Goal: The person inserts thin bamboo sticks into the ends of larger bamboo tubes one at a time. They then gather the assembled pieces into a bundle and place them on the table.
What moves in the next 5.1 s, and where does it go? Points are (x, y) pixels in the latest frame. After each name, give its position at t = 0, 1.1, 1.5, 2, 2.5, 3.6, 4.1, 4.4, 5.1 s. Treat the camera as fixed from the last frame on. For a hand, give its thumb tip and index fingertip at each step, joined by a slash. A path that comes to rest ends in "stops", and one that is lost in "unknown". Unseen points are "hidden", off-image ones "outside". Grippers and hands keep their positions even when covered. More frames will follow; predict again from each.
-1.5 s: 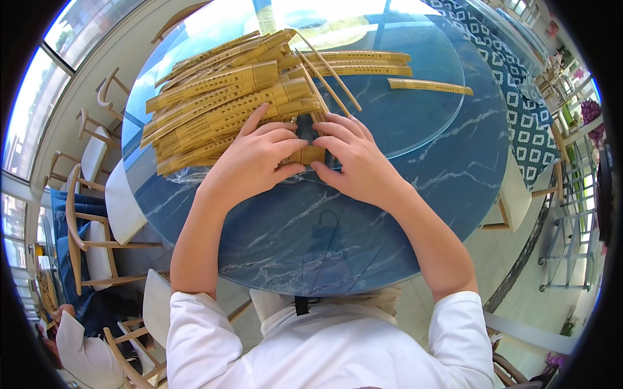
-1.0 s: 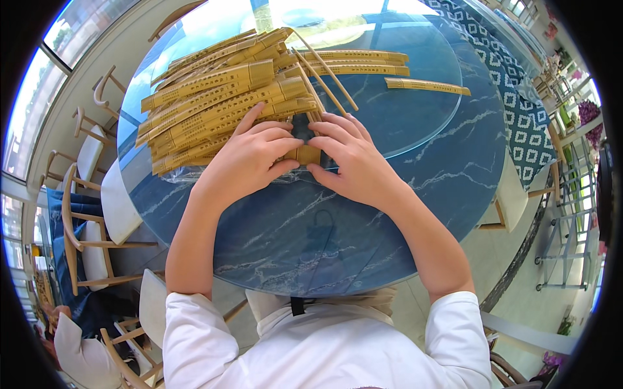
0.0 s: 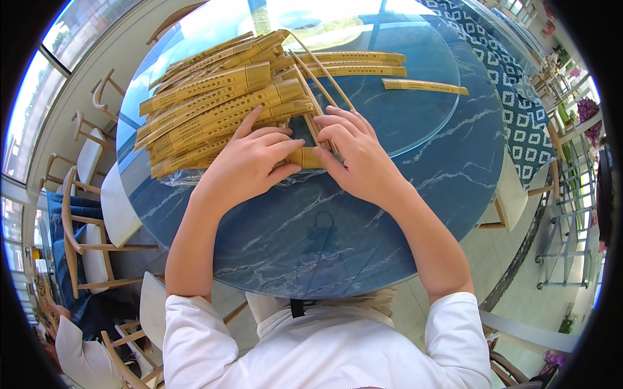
tan printed paper chopstick sleeve: (300, 158) (305, 157) (305, 157) (303, 158) (294, 152) (301, 147) (277, 134) (273, 134) (282, 144)
thin bamboo chopstick: (316, 83) (316, 83) (316, 83) (316, 83) (316, 83) (321, 86) (377, 70) (385, 101) (388, 105)
left hand: (293, 169)/(300, 147) (296, 167)/(300, 153) (299, 167)/(300, 154) (300, 168)/(301, 157) (301, 155)/(307, 144) (297, 156)/(305, 142) (285, 137)/(284, 132) (280, 133)/(287, 137) (290, 146)/(295, 147)
right hand: (318, 153)/(323, 141) (315, 166)/(319, 148) (321, 165)/(326, 147) (322, 166)/(324, 151) (330, 145)/(332, 136) (333, 138)/(332, 128) (447, 74)/(437, 75) (487, 85)/(470, 88) (486, 83)/(468, 88)

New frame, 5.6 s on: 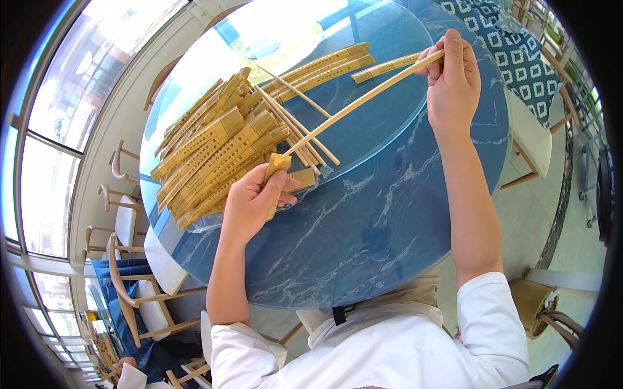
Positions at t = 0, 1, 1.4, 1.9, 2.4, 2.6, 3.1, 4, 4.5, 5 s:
tan printed paper chopstick sleeve: (275, 172) (281, 171) (282, 174) (281, 173) (285, 172) (288, 174) (284, 174) (287, 174) (295, 202) (280, 224)
thin bamboo chopstick: (362, 100) (362, 103) (361, 106) (356, 106) (359, 110) (360, 112) (358, 107) (361, 112) (364, 128) (362, 125)
left hand: (281, 172)/(288, 168) (287, 178)/(293, 174) (289, 180)/(293, 180) (288, 181)/(289, 177) (289, 182)/(288, 173) (291, 183)/(290, 172) (290, 182)/(294, 178) (290, 181)/(295, 180) (298, 196)/(307, 195) (297, 203)/(307, 190)
right hand: (454, 35)/(436, 48) (445, 35)/(430, 50) (444, 38)/(420, 50) (435, 39)/(411, 54) (437, 37)/(415, 53) (435, 37)/(413, 54) (440, 37)/(416, 54) (440, 38)/(418, 55) (417, 37)/(408, 61) (428, 37)/(404, 49)

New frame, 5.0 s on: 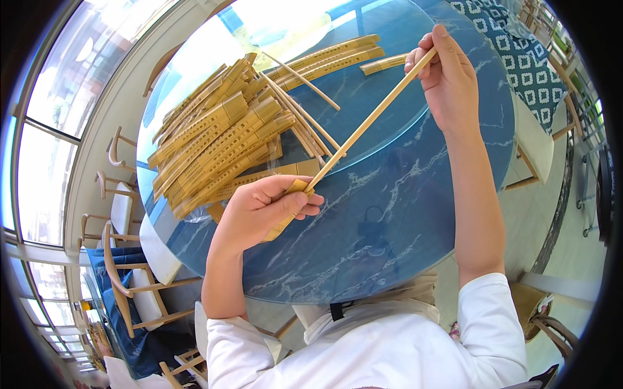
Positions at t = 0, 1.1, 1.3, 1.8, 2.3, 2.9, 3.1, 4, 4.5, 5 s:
tan printed paper chopstick sleeve: (282, 216) (284, 225) (284, 227) (274, 233) (283, 182) (290, 197) (299, 193) (308, 190) (272, 145) (280, 150)
thin bamboo chopstick: (371, 118) (368, 127) (362, 124) (304, 186) (336, 119) (348, 111) (363, 103) (344, 110) (298, 90) (322, 106)
thin bamboo chopstick: (303, 79) (303, 79) (303, 79) (303, 79) (303, 79) (303, 79) (303, 79) (303, 79) (300, 79) (329, 75)
left hand: (300, 195)/(311, 181) (305, 204)/(317, 183) (305, 198)/(316, 177) (294, 188)/(304, 166) (272, 176)/(283, 179) (275, 198)/(275, 217) (289, 187)/(292, 206) (304, 179)/(302, 187) (261, 158)/(258, 160) (267, 156)/(261, 159)
right hand: (445, 33)/(419, 43) (416, 33)/(413, 62) (401, 38)/(395, 64) (310, 152)/(302, 159) (359, 68)/(358, 105) (363, 63)/(361, 99) (379, 53)/(375, 85) (353, 86)/(351, 110) (335, 109)/(345, 106) (363, 86)/(371, 78)

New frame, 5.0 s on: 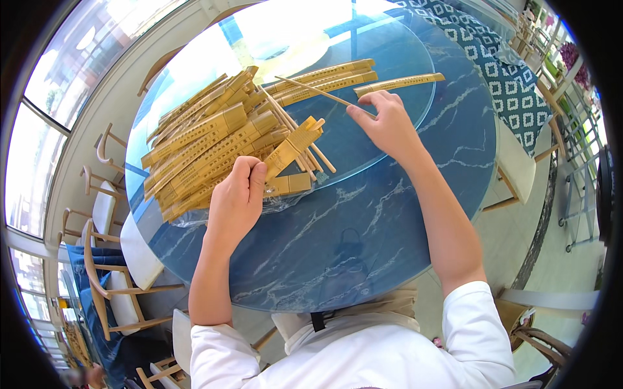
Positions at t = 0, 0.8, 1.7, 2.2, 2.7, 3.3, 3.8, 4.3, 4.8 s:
tan printed paper chopstick sleeve: (275, 161) (275, 166) (278, 167) (273, 165) (253, 155) (179, 117) stops
thin bamboo chopstick: (326, 94) (383, 95) (359, 107) hidden hidden hidden hidden hidden hidden
tan printed paper chopstick sleeve: (277, 186) (277, 186) (277, 186) (277, 186) (277, 186) (277, 186) (277, 186) (289, 181) (361, 116)
left hand: (263, 165)/(256, 169) (282, 176)/(259, 171) (284, 177)/(264, 170) (279, 172)/(261, 168) (254, 163)/(242, 153) (249, 146)/(249, 131) (293, 199)/(291, 177) (292, 194)/(291, 175) (278, 162)/(278, 151)
right hand: (356, 107)/(365, 100) (458, 61)/(440, 61) (375, 80)/(377, 83) (320, 131)/(313, 114) (314, 142)/(319, 96) (311, 163)/(312, 154) (309, 194)/(304, 173) (307, 183)/(307, 178) (427, 66)/(422, 72)

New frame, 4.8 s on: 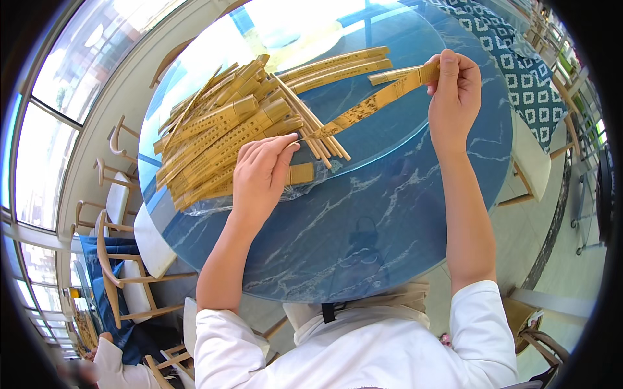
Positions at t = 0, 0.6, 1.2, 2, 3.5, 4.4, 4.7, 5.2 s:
tan printed paper chopstick sleeve: (375, 102) (301, 156) (297, 161) (287, 160) (286, 164) (292, 157) stops
thin bamboo chopstick: hidden hidden hidden (310, 113) (385, 111) (367, 99) (395, 80) (389, 91)
left hand: (290, 150)/(291, 139) (305, 164)/(300, 145) (309, 165)/(302, 145) (305, 162)/(285, 149) (311, 162)/(295, 150) (309, 160)/(300, 152) (309, 159)/(294, 142) (310, 160)/(295, 148)
right hand: (442, 53)/(437, 60) (319, 143)/(314, 139) (318, 156)/(310, 146) (339, 148)/(348, 142) (459, 47)/(450, 55) (401, 65)/(384, 73) (443, 54)/(424, 64) (433, 58)/(413, 68)

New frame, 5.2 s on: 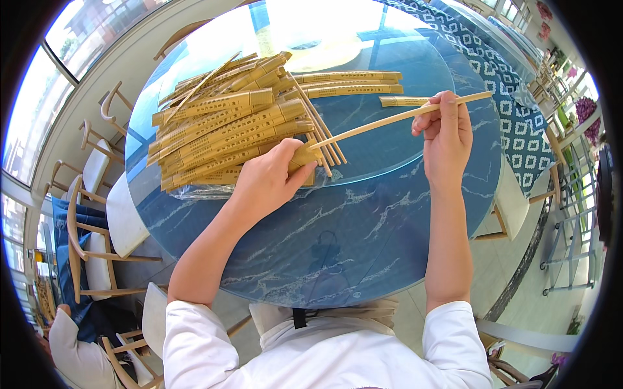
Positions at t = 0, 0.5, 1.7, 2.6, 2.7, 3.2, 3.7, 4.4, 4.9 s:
tan printed paper chopstick sleeve: (297, 159) (298, 158) (300, 161) (300, 162) (300, 162) (300, 163) (277, 192) (277, 201) (273, 206)
thin bamboo chopstick: (403, 116) (407, 118) (407, 123) (403, 126) (402, 126) (402, 124) (399, 122) (360, 136) (338, 153)
left hand: (312, 165)/(299, 150) (317, 171)/(299, 148) (313, 171)/(302, 156) (312, 172)/(301, 157) (314, 173)/(301, 157) (316, 175)/(303, 165) (306, 160)/(307, 166) (310, 161)/(316, 171) (309, 158)/(310, 170)
right hand: (450, 95)/(430, 100) (450, 98)/(430, 103) (445, 104)/(427, 109) (443, 104)/(425, 110) (440, 102)/(423, 110) (441, 101)/(424, 106) (442, 93)/(425, 103) (380, 106)/(372, 124) (328, 152)/(322, 159)

